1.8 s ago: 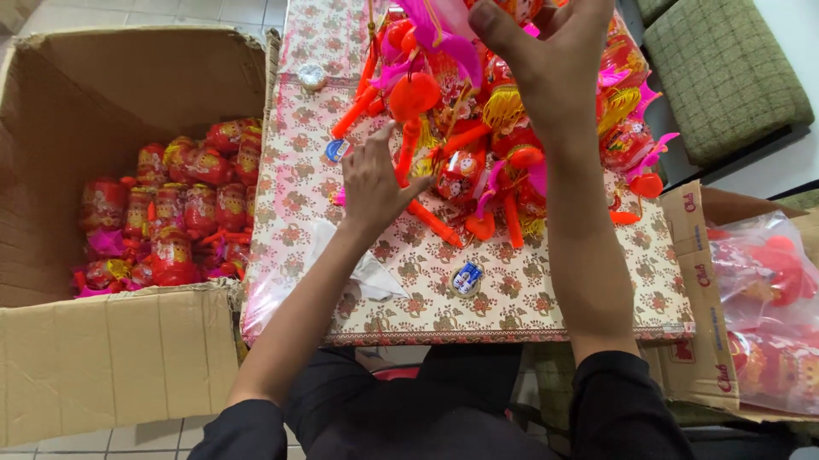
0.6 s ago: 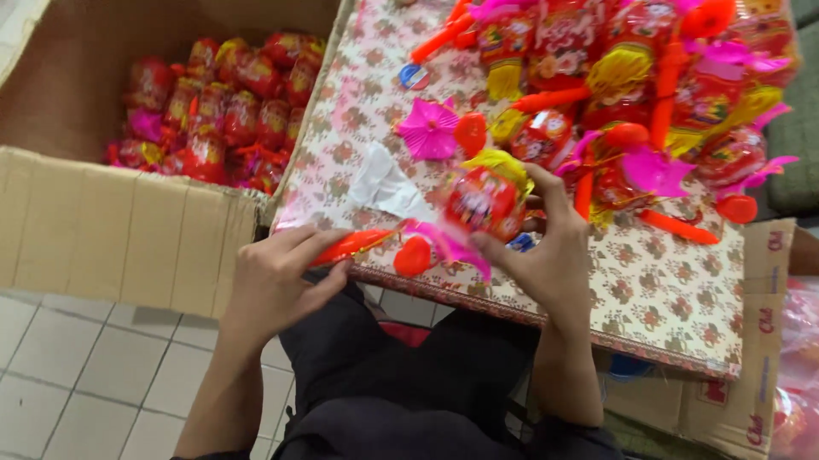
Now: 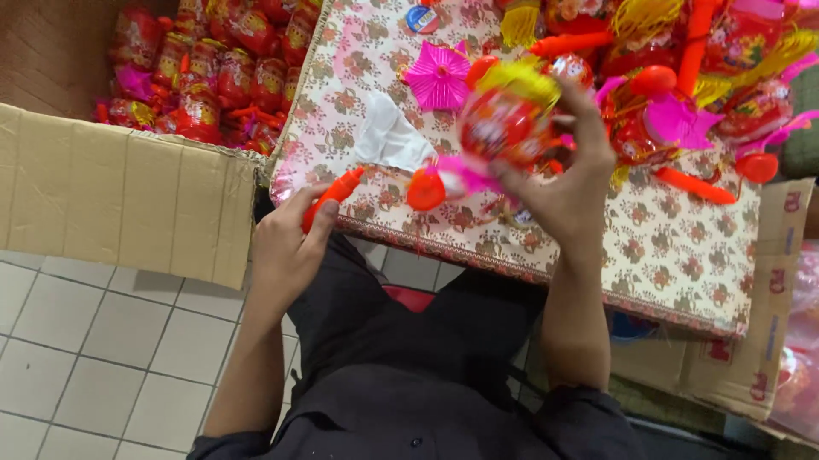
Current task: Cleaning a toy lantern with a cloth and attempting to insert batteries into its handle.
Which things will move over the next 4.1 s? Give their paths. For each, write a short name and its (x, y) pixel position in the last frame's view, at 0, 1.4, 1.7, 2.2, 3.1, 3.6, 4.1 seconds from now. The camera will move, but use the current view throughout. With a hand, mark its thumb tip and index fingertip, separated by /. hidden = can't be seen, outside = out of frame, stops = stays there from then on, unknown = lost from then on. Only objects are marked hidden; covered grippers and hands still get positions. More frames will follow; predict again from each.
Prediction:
red toy lantern with pink top and yellow tassel: (504, 125) (484, 128) stops
orange tube lantern handle: (329, 201) (392, 218) (395, 223) (442, 222) (446, 220) (442, 231) (423, 245)
left hand: (333, 204)/(331, 189) (398, 229)/(404, 205) (394, 226)/(396, 206) (435, 231)/(437, 203) (453, 229)/(447, 214) (452, 258)/(441, 219) (414, 252)/(444, 229)
right hand: (492, 156)/(554, 78) (413, 226)/(408, 197) (416, 225)/(412, 203) (479, 219)/(468, 207) (467, 228)/(472, 205) (473, 227)/(466, 216) (446, 196)/(453, 174)

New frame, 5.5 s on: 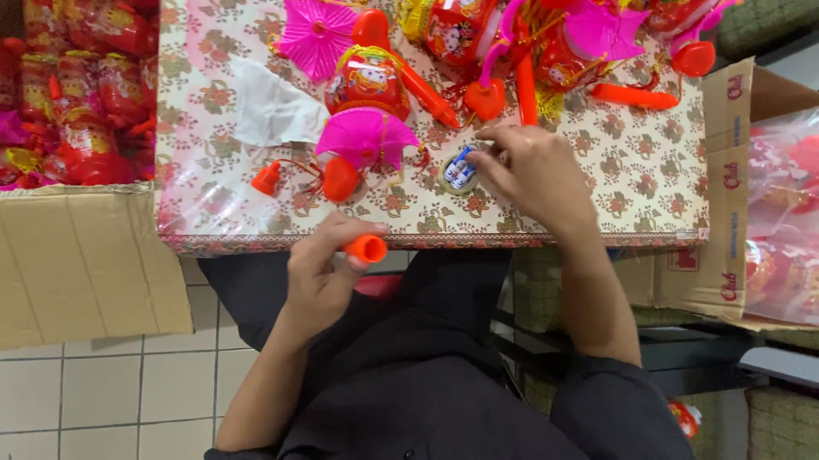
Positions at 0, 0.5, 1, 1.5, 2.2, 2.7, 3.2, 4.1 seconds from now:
orange tube lantern handle: (363, 249) (405, 227) (421, 215) (420, 225) (419, 222) (440, 238) (434, 232) (255, 230)
blue and white battery: (465, 172) (460, 173) (458, 214) (430, 224) (431, 220) hidden hidden hidden
blue and white battery: (456, 166) (456, 166) (456, 166) (461, 170) (488, 179) (491, 236) (459, 230) hidden
left hand: (361, 262)/(384, 225) (412, 240)/(422, 206) (421, 221)/(434, 185) (422, 235)/(432, 202) (433, 233)/(431, 203) (455, 251)/(455, 219) (450, 245)/(450, 210) (235, 223)/(277, 251)
right hand: (472, 156)/(477, 145) (459, 155)/(464, 148) (468, 221)/(484, 224) (473, 168)/(468, 152) (495, 175)/(515, 167) (494, 241)/(516, 235) (465, 247)/(461, 224) (477, 211)/(482, 178)

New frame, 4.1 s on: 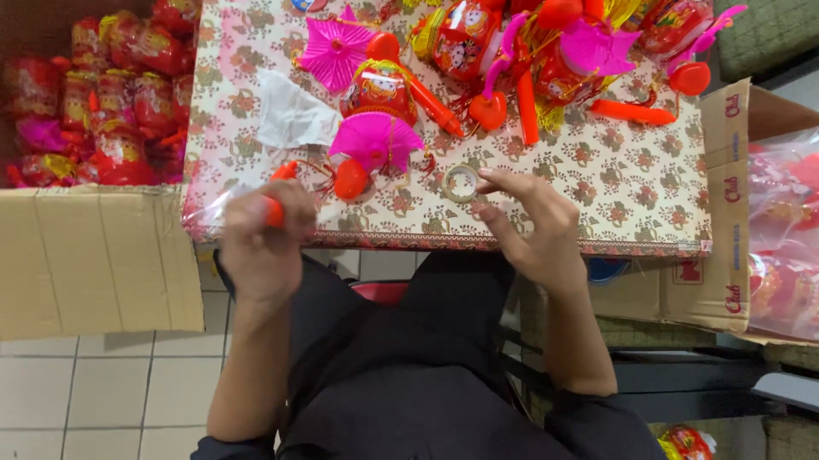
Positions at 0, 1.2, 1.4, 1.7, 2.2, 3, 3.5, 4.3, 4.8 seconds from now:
orange tube lantern handle: (271, 211) (298, 220) (338, 214) (353, 209) (362, 215) (369, 219) (376, 204) (400, 178) (405, 184)
blue and white battery: hidden (318, 207) (353, 206) hidden hidden hidden hidden hidden hidden
left hand: (254, 202)/(289, 233) (316, 225)/(314, 194) (345, 221)/(350, 189) (351, 219)/(364, 190) (348, 217)/(370, 208) (372, 235)/(380, 207) (377, 207)/(385, 195) (399, 197)/(378, 181) (407, 200)/(397, 164)
right hand: (476, 205)/(482, 173) (330, 203)/(320, 186) (364, 203)/(353, 196) (383, 196)/(369, 191) (397, 200)/(386, 205) (407, 212)/(404, 201) (402, 205)/(392, 190) (416, 187)/(402, 160) (418, 188)/(406, 169)

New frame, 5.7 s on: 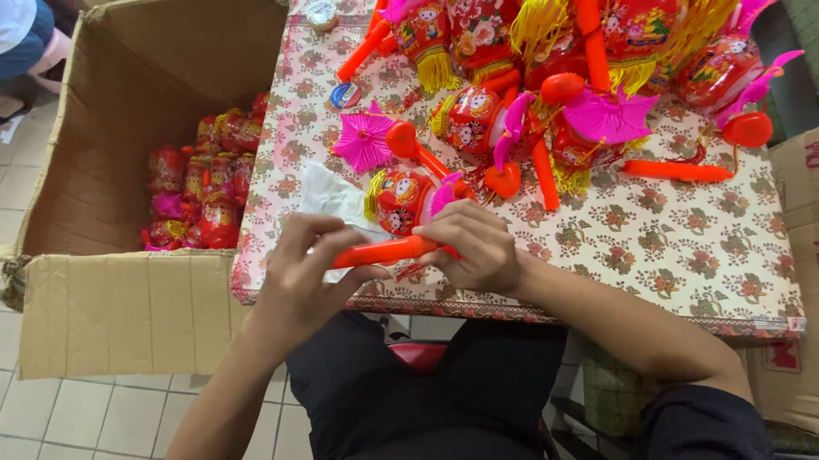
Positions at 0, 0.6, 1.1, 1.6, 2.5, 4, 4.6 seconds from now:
red toy lantern with pink top and yellow tassel: (404, 202) (404, 202) (404, 202) (404, 202) (404, 202) (457, 163) (431, 186)
orange tube lantern handle: (377, 253) (392, 244) (388, 246) (392, 238) (401, 241) (374, 147) (357, 192)
left hand: (385, 264)/(369, 231) (400, 258)/(384, 238) (387, 254)/(378, 247) (387, 247)/(382, 232) (397, 258)/(404, 230) (366, 170)/(388, 142) (352, 204)/(381, 205)
right hand: (413, 264)/(412, 235) (409, 255)/(412, 234) (413, 246)/(406, 240) (398, 253)/(399, 218) (418, 237)/(414, 216) (475, 186)/(504, 109) (446, 203)/(456, 136)

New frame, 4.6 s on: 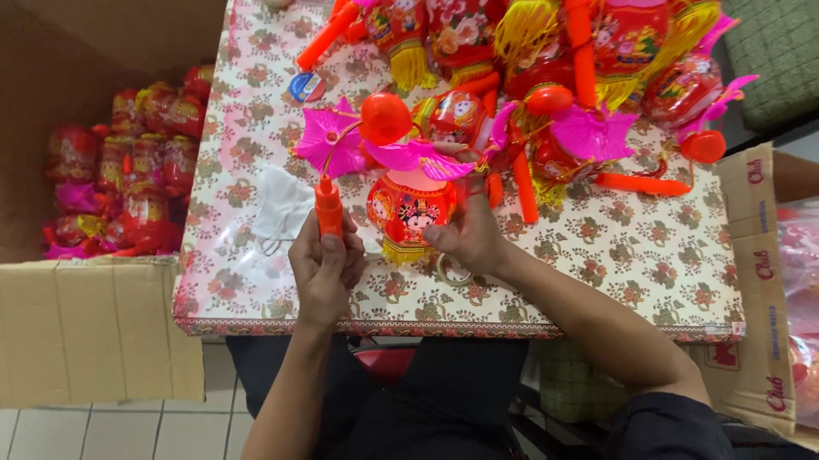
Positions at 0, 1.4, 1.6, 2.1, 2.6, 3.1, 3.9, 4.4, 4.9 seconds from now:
red toy lantern with pink top and yellow tassel: (411, 204) (422, 212) (428, 204) (398, 220) (405, 208) stops
orange tube lantern handle: (329, 213) (256, 229) (238, 240) (304, 269) (334, 296) (315, 306) (324, 286) (319, 284) (342, 271)
left hand: (325, 230)/(356, 226) (260, 246)/(276, 230) (239, 260)/(258, 237) (319, 287)/(307, 255) (318, 298)/(319, 290) (306, 321)/(302, 302) (300, 307)/(304, 293) (309, 292)/(316, 282) (337, 285)/(343, 263)
right hand: (427, 224)/(438, 149) (410, 248)/(454, 140) (412, 238)/(448, 122) (387, 256)/(382, 173) (342, 313)/(343, 270) (317, 327)/(335, 285) (322, 299)/(339, 266) (338, 271)/(340, 255) (359, 262)/(358, 253)

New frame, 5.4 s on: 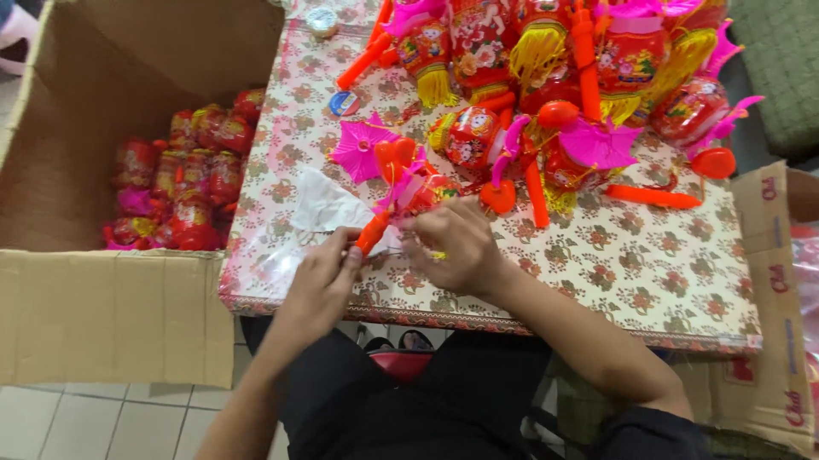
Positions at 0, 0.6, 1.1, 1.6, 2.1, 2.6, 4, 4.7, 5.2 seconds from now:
orange tube lantern handle: (371, 234) (396, 241) (389, 253) (378, 254) (363, 257) (294, 291) (338, 295) (409, 258) (411, 227)
blue and white battery: hidden hidden hidden hidden hidden hidden (472, 259) (464, 277) (487, 250)
blue and white battery: hidden hidden hidden hidden (371, 245) (286, 264) (464, 265) (468, 270) (468, 270)
left hand: (354, 248)/(369, 239) (387, 261)/(392, 242) (391, 263)/(388, 239) (380, 262)/(385, 243) (358, 250)/(379, 244) (282, 265)/(305, 258) (338, 297)/(362, 289) (430, 277)/(440, 280) (407, 238)/(411, 222)
right hand: (401, 244)/(402, 234) (399, 241)/(405, 235) (397, 246)/(404, 227) (392, 252)/(386, 215) (400, 236)/(408, 199) (344, 221)/(349, 205) (473, 254)/(480, 241) (457, 278)/(441, 268) (496, 266)/(497, 250)

